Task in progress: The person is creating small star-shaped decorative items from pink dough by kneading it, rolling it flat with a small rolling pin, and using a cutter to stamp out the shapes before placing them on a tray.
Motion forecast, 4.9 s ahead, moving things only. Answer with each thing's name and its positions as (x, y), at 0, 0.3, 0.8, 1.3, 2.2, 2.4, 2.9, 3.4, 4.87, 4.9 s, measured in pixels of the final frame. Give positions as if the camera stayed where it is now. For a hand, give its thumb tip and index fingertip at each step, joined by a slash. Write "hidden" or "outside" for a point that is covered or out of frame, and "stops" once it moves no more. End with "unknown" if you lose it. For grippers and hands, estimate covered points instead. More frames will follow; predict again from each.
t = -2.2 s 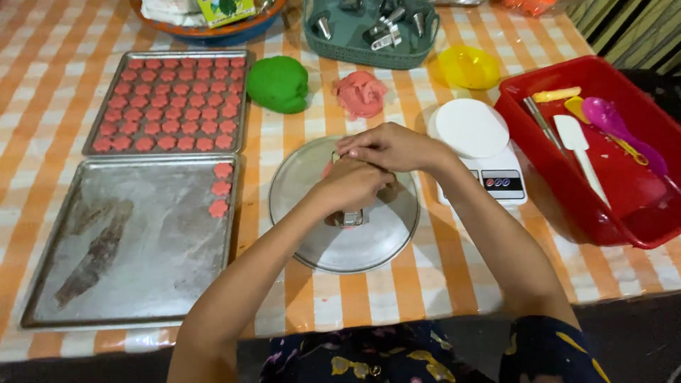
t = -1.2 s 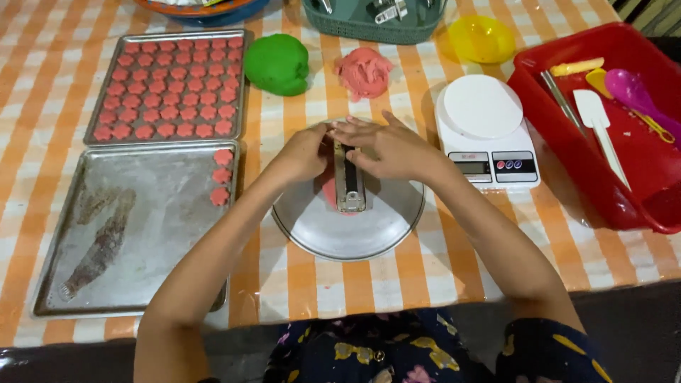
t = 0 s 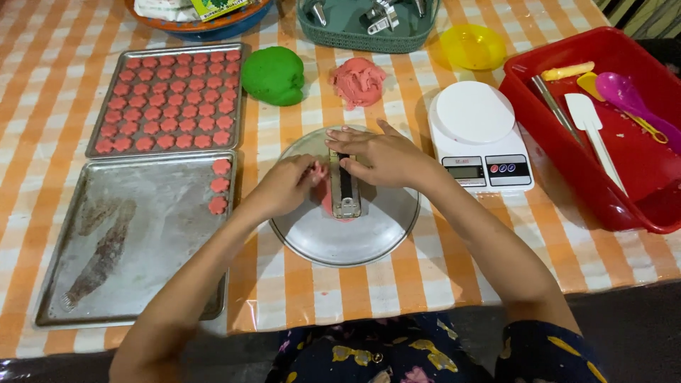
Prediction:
metal cookie cutter with black handle: (345, 184) (346, 184) (345, 186) (344, 187) (349, 197) (350, 197) (349, 200) (347, 198) (344, 184) (343, 185)
strip of pink dough: (322, 185) (321, 215) (354, 129) (373, 88) hidden hidden hidden hidden hidden hidden
left hand: (317, 177)/(320, 170) (305, 227)/(317, 221) (320, 119)/(335, 100) (366, 89)/(374, 73) (414, 158)/(413, 108) (414, 160)/(413, 110) (415, 164)/(417, 118) (415, 160)/(414, 117) (354, 253)/(315, 193) (353, 253)/(314, 192)
right hand: (343, 162)/(328, 147) (343, 162)/(327, 145) (360, 175)/(349, 165) (343, 165)/(334, 152) (390, 174)/(386, 171) (364, 205)/(364, 187) (359, 204)/(366, 190) (401, 113)/(407, 107) (331, 160)/(326, 160) (329, 159)/(326, 159)

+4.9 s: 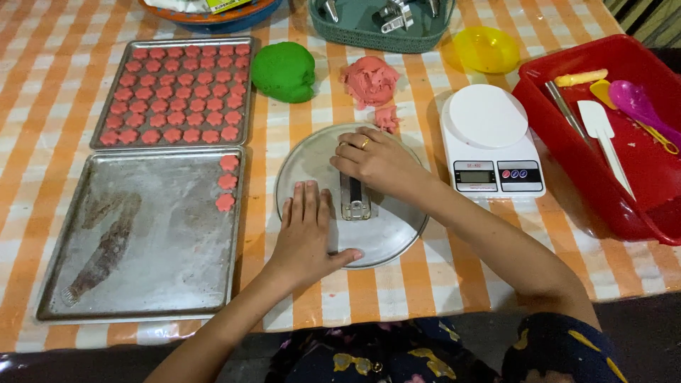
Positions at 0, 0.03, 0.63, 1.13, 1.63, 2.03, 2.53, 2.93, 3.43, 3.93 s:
metal cookie cutter with black handle: (354, 187) (354, 188) (546, 63) (453, 117) (427, 141) (428, 142) (432, 142) (425, 139) (422, 135) (424, 131)
pink flower-shaped dough piece: hidden hidden (352, 156) (352, 156) (356, 160) (356, 160) (323, 151) (217, 223) (222, 228) (224, 226)
left hand: (362, 257)/(324, 195) (362, 257)/(324, 194) (360, 252)/(324, 189) (339, 168)/(347, 144) (343, 169)/(352, 162) (352, 169)/(358, 152) (324, 156)/(328, 154) (217, 223)/(220, 212) (225, 227)/(225, 219) (226, 229)/(224, 221)
right hand: (342, 162)/(337, 162) (341, 162)/(337, 161) (557, 72)/(564, 57) (482, 114)/(472, 92) (441, 136)/(441, 114) (443, 137)/(441, 118) (443, 138)/(436, 116) (420, 143)/(414, 131) (417, 145)/(409, 135) (414, 151)/(407, 139)

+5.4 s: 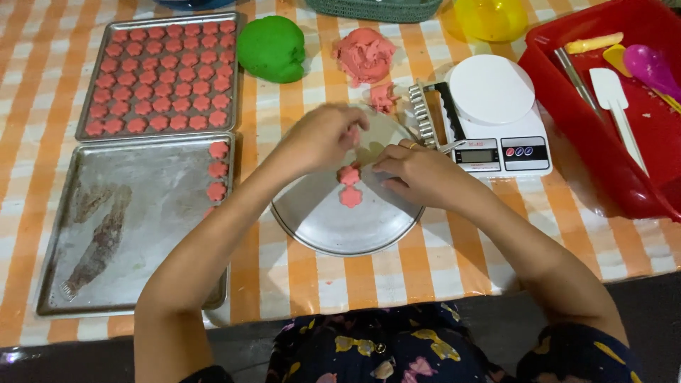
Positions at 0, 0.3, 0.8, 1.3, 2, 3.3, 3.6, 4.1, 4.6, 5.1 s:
pink flower-shaped dough piece: (352, 134) (262, 179) (214, 239) stops
pink flower-shaped dough piece: (349, 176) (349, 176) (349, 176) (349, 176) (349, 176) (355, 177) (354, 167) (213, 254) (213, 272) (211, 276)
left hand: (350, 139)/(363, 130) (270, 182)/(270, 177) (220, 244)/(219, 230) (219, 253)/(209, 233) (291, 205)/(294, 182) (353, 176)/(354, 173) (352, 175)/(357, 177) (216, 259)/(219, 243) (209, 272)/(209, 263) (208, 275)/(201, 272)
right hand: (388, 184)/(380, 173) (387, 183)/(380, 173) (386, 185)/(379, 174) (386, 185)/(380, 173) (386, 184)/(379, 174) (377, 167)/(376, 163) stops

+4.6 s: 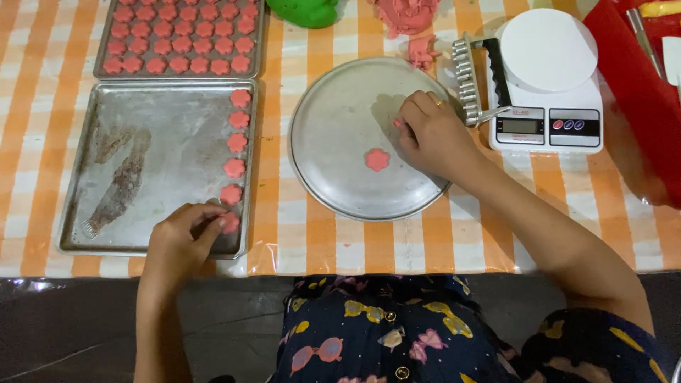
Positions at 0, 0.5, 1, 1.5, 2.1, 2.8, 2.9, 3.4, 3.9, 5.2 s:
pink flower-shaped dough piece: (234, 168) (234, 168) (234, 168) (234, 168) (234, 168) (234, 168) (234, 168) (235, 169) (228, 183) (232, 191)
pink flower-shaped dough piece: (231, 194) (231, 194) (231, 194) (231, 194) (230, 205) (230, 214) stops
pink flower-shaped dough piece: (229, 222) (227, 226) (228, 236) stops
left hand: (225, 222)/(225, 214) (224, 225)/(216, 221) (228, 237)/(224, 229) (218, 207)/(218, 196) (230, 203)/(227, 194) (222, 203)/(220, 197) (218, 190)/(214, 180) (240, 169)/(232, 155) (222, 181)/(229, 164) (242, 145)/(234, 136)

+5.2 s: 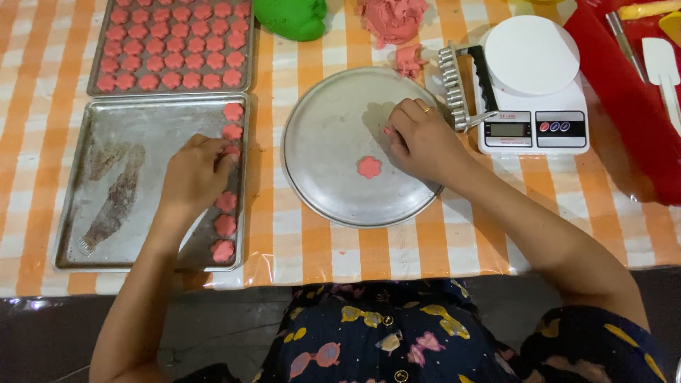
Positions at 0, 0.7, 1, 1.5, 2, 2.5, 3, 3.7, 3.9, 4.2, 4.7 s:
pink flower-shaped dough piece: (369, 167) (369, 167) (369, 167) (369, 167) (369, 167) (369, 167) (369, 167) (372, 167) (370, 168) (270, 137) (229, 152)
pink flower-shaped dough piece: (231, 154) (225, 178) stops
left hand: (234, 155)/(227, 147) (218, 171)/(225, 168) (219, 173)/(225, 167) (223, 172)/(227, 167) (228, 175)/(231, 170) (229, 174)/(225, 168) (320, 171)/(327, 156) (372, 169)/(365, 173) (367, 170)/(364, 174) (271, 141)/(273, 135) (227, 149)/(229, 143)
right hand: (394, 134)/(395, 135) (393, 134)/(395, 136) (394, 134)/(396, 134) (393, 133)/(395, 135) (394, 133)/(396, 135) (393, 133)/(395, 135) (392, 132)/(397, 134) (402, 145)/(396, 135) (400, 144)/(396, 135) (393, 134)/(396, 134) (393, 134)/(397, 134)

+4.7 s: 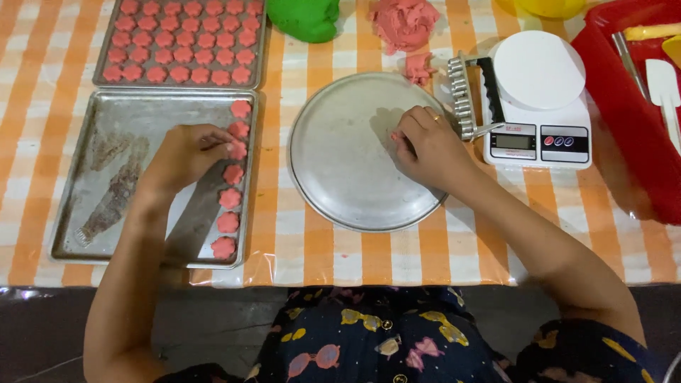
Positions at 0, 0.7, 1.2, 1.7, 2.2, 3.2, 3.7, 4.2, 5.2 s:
large lump of pink dough: (404, 22) (404, 22) (404, 22) (404, 22) (404, 22) (404, 22) (420, 12) (408, 13) (403, 12)
white spatula: (667, 106) (667, 106) (667, 106) (667, 106) (667, 106) (667, 106) (667, 106) (678, 118) (424, 41)
left hand: (235, 147)/(237, 141) (227, 149)/(227, 138) (343, 209)/(342, 192) (342, 216)/(344, 200) (340, 218)/(342, 202) (391, 37)/(451, 7) (412, 14)/(426, 0) (417, 52)/outside (381, 41)/(380, 31)
right hand: (401, 140)/(405, 141) (398, 139)/(390, 138) (443, 55)/(423, 64) (436, 60)/(410, 67) (417, 70)/(412, 67) (677, 133)/(650, 118) (668, 118)/(668, 107) (654, 104)/(671, 150) (436, 75)/(429, 37)

